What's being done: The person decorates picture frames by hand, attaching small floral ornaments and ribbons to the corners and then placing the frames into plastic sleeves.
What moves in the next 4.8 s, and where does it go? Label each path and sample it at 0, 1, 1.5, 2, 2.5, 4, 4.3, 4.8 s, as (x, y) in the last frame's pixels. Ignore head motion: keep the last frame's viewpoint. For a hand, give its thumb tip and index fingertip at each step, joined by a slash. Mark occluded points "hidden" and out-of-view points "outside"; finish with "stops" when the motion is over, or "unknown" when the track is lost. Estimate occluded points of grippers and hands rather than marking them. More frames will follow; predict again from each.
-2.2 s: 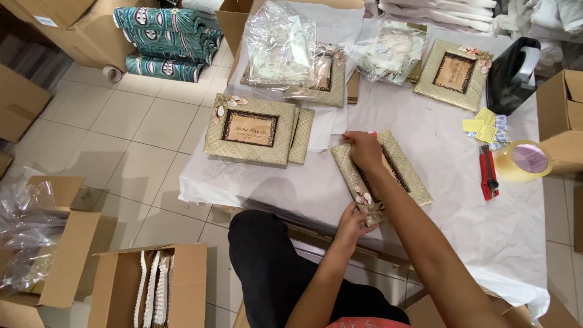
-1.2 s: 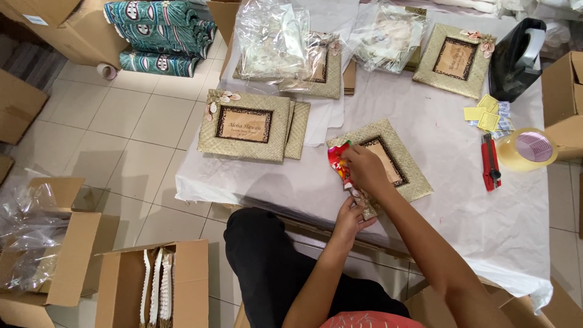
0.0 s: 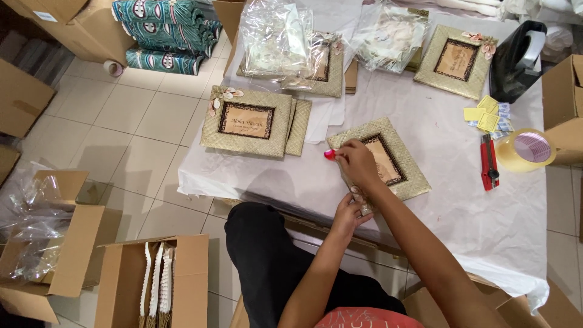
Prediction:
small red patterned cloth: (331, 155) (338, 166) (335, 149) (338, 158) (335, 142) (345, 177) (357, 185) (366, 202)
left hand: (362, 203)/(361, 192) (361, 204)/(360, 194) (362, 201)/(360, 193) (363, 204)/(362, 193) (362, 202)/(360, 193) (352, 194)/(363, 193) stops
right hand: (336, 157)/(336, 154) (344, 169)/(343, 166) (339, 146)/(338, 142) (342, 164)/(341, 161) (339, 147)/(338, 146) (353, 181)/(351, 180) (362, 194)/(358, 194) (373, 211)/(371, 208)

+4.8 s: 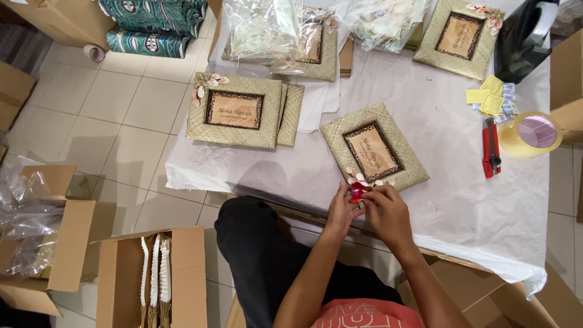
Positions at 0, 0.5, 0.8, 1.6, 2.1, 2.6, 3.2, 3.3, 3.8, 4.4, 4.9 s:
small red patterned cloth: (358, 191) (382, 194) (381, 190) (393, 187) (406, 176) (419, 173) (404, 163) (402, 163) (414, 148) (406, 160) (418, 150)
left hand: (341, 181)/(356, 182) (349, 186)/(356, 182) (351, 186)/(355, 181) (351, 187)/(354, 182) (356, 188)/(358, 181) (382, 198)/(341, 175) (389, 198)/(348, 169) (387, 197)/(348, 170) (386, 197)/(347, 170) (382, 197)/(345, 170) (381, 197)/(345, 170)
right hand: (365, 200)/(363, 197) (389, 201)/(388, 192) (389, 193)/(388, 183) (401, 191)/(403, 184) (415, 175)/(415, 170) (430, 171)/(428, 163) (411, 174)/(410, 159) (402, 178)/(406, 158) (419, 156)/(420, 142) (402, 174)/(401, 154) (423, 155)/(420, 143)

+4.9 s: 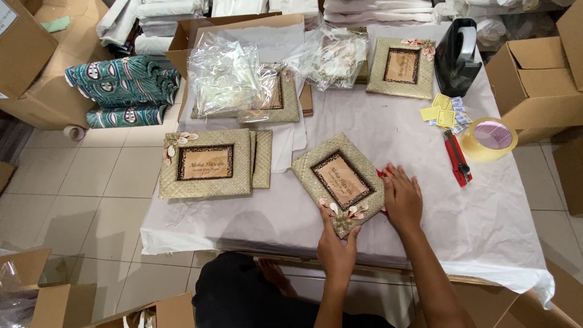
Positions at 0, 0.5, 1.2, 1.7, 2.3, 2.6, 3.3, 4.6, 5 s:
small red patterned cloth: (383, 175) (403, 182) (376, 190) (396, 185) (367, 198) (384, 190) hidden (390, 198) (399, 211)
right hand: (387, 179)/(384, 168) (420, 170)/(422, 172) (378, 200)/(372, 185) (394, 182)/(390, 179) (382, 219)/(367, 196) (390, 206)/(383, 185) (375, 203)/(373, 197) (393, 194)/(387, 189) (397, 209)/(395, 204)

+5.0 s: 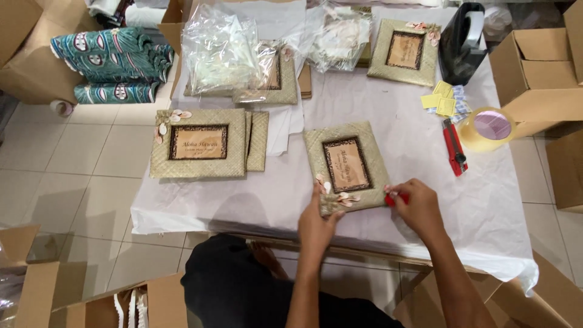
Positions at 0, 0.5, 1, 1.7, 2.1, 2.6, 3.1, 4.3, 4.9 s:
woven picture frame with shell flowers: (346, 166) (342, 151) stops
small red patterned cloth: (394, 199) (366, 142) (366, 164) (381, 138) (379, 138) (375, 148) (383, 136) (382, 137) (379, 142)
left hand: (346, 216)/(318, 185) (324, 189)/(298, 174) (330, 187)/(304, 171) (340, 190)/(305, 175) stops
right hand: (393, 197)/(391, 191) (360, 140)/(357, 137) (358, 163)/(354, 163) (376, 133)/(371, 128) (376, 134)/(372, 130) (362, 148)/(359, 145) (381, 131)/(375, 125) (379, 133)/(373, 128) (372, 142)/(370, 137)

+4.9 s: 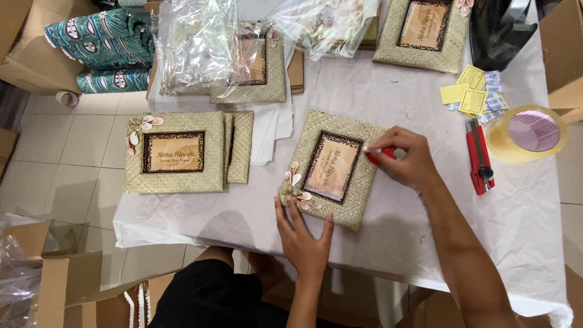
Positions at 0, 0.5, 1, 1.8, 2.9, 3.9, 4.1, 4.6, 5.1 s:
small red patterned cloth: (380, 155) (382, 148) (392, 146) (380, 156) (393, 144) (395, 146) (389, 155) (388, 170) (366, 167)
right hand: (372, 153)/(368, 148) (379, 145)/(370, 139) (385, 139)/(386, 136) (376, 151)/(369, 145) (393, 134)/(383, 130) (395, 139)/(388, 131) (386, 150)/(385, 143) (384, 163)/(382, 157) (369, 172)/(359, 168)

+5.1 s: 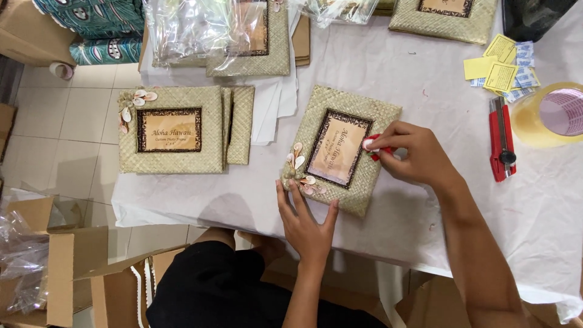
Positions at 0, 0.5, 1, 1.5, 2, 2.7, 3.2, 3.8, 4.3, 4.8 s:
small red patterned cloth: (376, 147) (363, 181) (367, 182) (373, 204) (348, 222) (349, 199) (331, 216) (346, 209) (323, 214) (330, 192)
left hand: (338, 200)/(291, 180) (336, 200)/(292, 181) (381, 199)/(367, 169) (368, 208)/(375, 191) (351, 221)/(352, 211) (346, 209)/(352, 193) (329, 226)/(336, 217) (349, 210)/(355, 203) (315, 219)/(324, 208) (340, 196)/(341, 186)
right hand: (379, 152)/(369, 147) (362, 176)/(351, 166) (371, 139)/(378, 107) (369, 141)/(375, 111) (368, 136)/(374, 106) stops

